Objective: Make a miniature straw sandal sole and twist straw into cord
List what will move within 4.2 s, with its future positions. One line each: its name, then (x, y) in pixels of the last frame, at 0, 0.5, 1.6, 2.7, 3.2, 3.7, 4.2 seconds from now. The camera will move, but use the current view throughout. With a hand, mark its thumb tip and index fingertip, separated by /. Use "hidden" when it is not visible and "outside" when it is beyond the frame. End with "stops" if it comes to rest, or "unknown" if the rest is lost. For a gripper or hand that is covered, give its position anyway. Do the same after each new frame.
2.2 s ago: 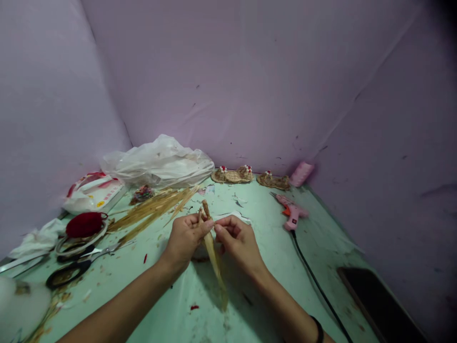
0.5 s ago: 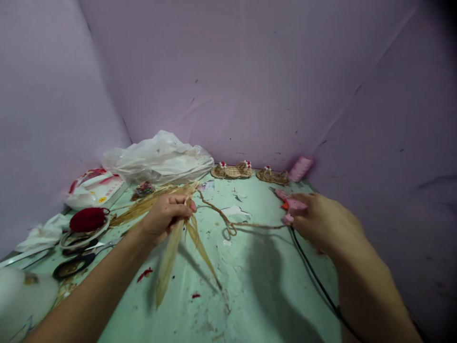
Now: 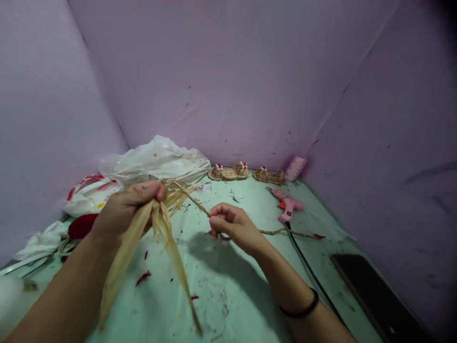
braided straw cord with loose ends: (182, 190) (200, 209) (208, 226) (231, 196) stops
right hand: (209, 220)/(207, 219) (208, 218)/(210, 224) (210, 221)/(218, 225) (234, 189)/(233, 192) (233, 191)/(231, 193) (239, 209)/(237, 208) (238, 198)/(242, 207)

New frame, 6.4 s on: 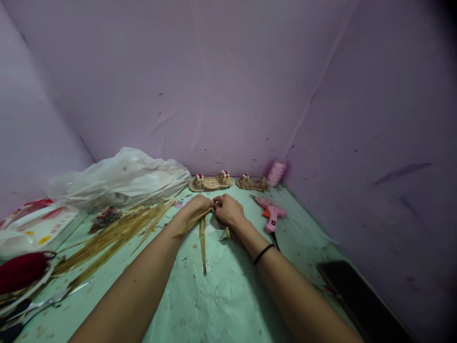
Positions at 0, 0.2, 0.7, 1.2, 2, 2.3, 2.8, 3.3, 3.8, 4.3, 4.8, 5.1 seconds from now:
braided straw cord with loose ends: (212, 208) (212, 209) (216, 212) (217, 217) (217, 214) (215, 213) (212, 215) (211, 211) (213, 210) stops
left hand: (217, 198)/(215, 196) (214, 204)/(209, 207) (214, 207)/(208, 211) (216, 205)/(209, 211) (208, 220)/(206, 224) (207, 221)/(204, 224) (209, 211)/(200, 212) (212, 213)/(205, 214) (214, 212)/(204, 216) (214, 216)/(209, 219) (215, 216)/(209, 218) (214, 220)/(214, 223)
right hand: (216, 204)/(213, 202) (216, 207)/(214, 205) (223, 238)/(223, 239) (231, 280)/(229, 286) (238, 281)/(236, 289) (232, 301)/(224, 300) (253, 236)/(243, 226) (218, 205)/(215, 219) (228, 237)/(229, 234) (258, 189)/(251, 188) (211, 218)/(207, 221) (219, 224)/(212, 221)

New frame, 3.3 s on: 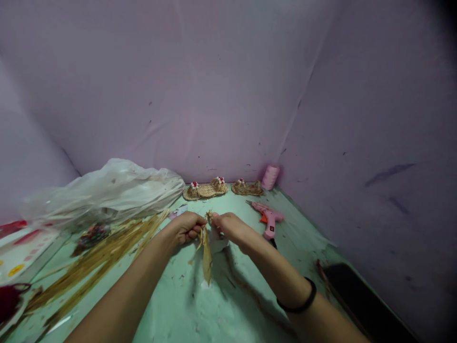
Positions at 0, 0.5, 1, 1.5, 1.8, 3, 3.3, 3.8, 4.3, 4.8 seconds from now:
braided straw cord with loose ends: (208, 221) (210, 219) (212, 216) (212, 218) (212, 218) (213, 229) (214, 225) (218, 224) (215, 230) (216, 221)
left hand: (209, 222)/(202, 225) (211, 221)/(201, 226) (211, 226)/(206, 229) (213, 225)/(206, 228) (212, 229)/(212, 234) (210, 235)/(210, 235) (213, 233)/(211, 237) (215, 230)/(216, 236) (211, 234)/(213, 233) (213, 232)/(212, 235)
right hand: (215, 214)/(213, 229) (228, 247)/(228, 243) (254, 195)/(247, 194) (208, 228)/(204, 231) (217, 234)/(210, 232) (209, 214)/(216, 218) (210, 214)/(215, 222) (213, 209)/(219, 216) (208, 214)/(211, 216) (213, 211)/(217, 215)

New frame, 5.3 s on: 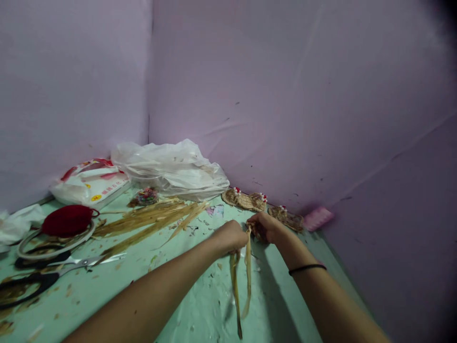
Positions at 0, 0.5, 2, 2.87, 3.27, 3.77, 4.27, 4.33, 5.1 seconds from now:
braided straw cord with loose ends: (250, 230) (250, 234) (244, 242) (254, 231) (254, 231) (252, 231) (248, 230) stops
right hand: (249, 221)/(251, 225) (247, 220)/(248, 226) (251, 225)/(249, 220) (269, 235)/(263, 225) (266, 240)/(264, 232) (248, 241)/(252, 242) (248, 237)/(249, 241) stops

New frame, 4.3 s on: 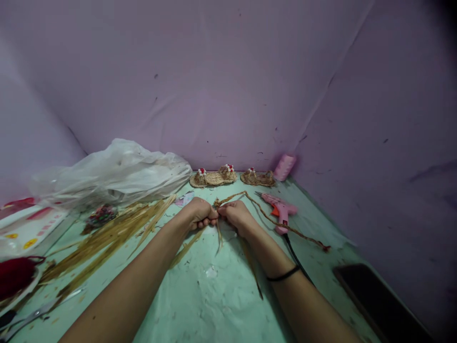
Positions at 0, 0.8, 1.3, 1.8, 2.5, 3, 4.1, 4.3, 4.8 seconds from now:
left hand: (217, 218)/(215, 219) (216, 217)/(217, 218) (215, 218)/(215, 219) (214, 217)/(212, 219) (228, 229)/(227, 224) (218, 213)/(221, 216) (214, 215)/(211, 215) (217, 215)/(212, 216) (213, 219)/(213, 219)
right hand: (220, 212)/(220, 216) (221, 212)/(221, 216) (218, 212)/(224, 213) (218, 212)/(222, 212) (217, 204)/(220, 203) (218, 212)/(223, 215) (214, 220)/(215, 223) (224, 212)/(226, 218) unknown

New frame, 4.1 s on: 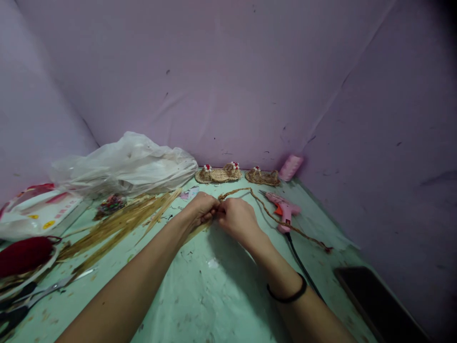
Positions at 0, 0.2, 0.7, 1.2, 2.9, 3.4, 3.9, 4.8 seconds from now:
single thin straw strip: hidden hidden hidden hidden hidden (186, 202) (206, 217) (239, 243)
left hand: (219, 209)/(216, 209) (221, 210)/(217, 210) (217, 213)/(217, 213) (233, 228)/(234, 223) unknown
right hand: (219, 214)/(219, 217) (228, 207)/(230, 213) unknown

